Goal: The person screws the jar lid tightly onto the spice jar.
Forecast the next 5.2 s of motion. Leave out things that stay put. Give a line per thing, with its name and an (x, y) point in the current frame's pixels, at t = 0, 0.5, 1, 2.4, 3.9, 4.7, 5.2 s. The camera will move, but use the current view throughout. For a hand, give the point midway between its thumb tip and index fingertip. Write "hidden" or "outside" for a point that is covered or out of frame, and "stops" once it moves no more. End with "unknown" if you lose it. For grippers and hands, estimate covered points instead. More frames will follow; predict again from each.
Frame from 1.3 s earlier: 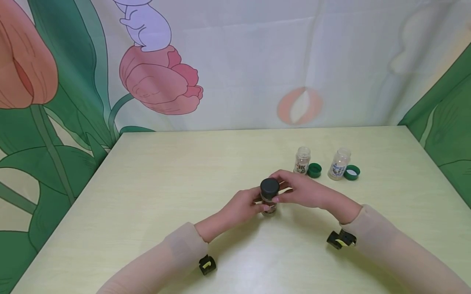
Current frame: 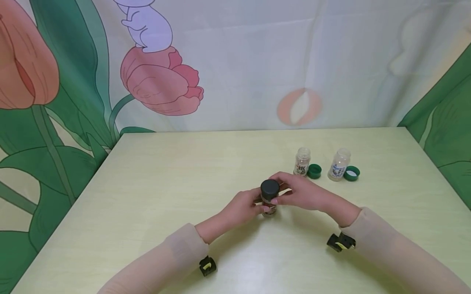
brown-labeled spice jar: (269, 205) (269, 204) (269, 205) (299, 203) (374, 190) (393, 173) (393, 170)
black jar lid: (270, 188) (270, 188) (270, 189) (303, 186) (387, 174) (406, 157) (407, 155)
left hand: (262, 196) (262, 196) (260, 195) (249, 196) stops
right hand: (260, 188) (261, 189) (260, 190) (287, 187) (361, 174) (382, 160) (382, 159)

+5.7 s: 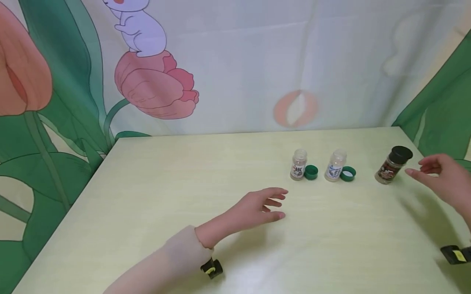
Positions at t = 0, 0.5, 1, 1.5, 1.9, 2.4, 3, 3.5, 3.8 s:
clear jar with blue label: (336, 166) (336, 166) (336, 166) (337, 163) (337, 163) (338, 163) (344, 172) (336, 187) (326, 196)
green lid with white liner: (347, 174) (347, 174) (347, 174) (347, 174) (349, 173) (349, 172) (355, 172) (351, 179) (345, 183)
left hand: (276, 197) (321, 174) (321, 158) (321, 158) (323, 160) (322, 161) (325, 170) (319, 181) (311, 188)
right hand: (389, 163) (357, 164) (337, 166) (333, 168) (332, 169) (331, 171) (334, 171) (333, 175) (329, 180)

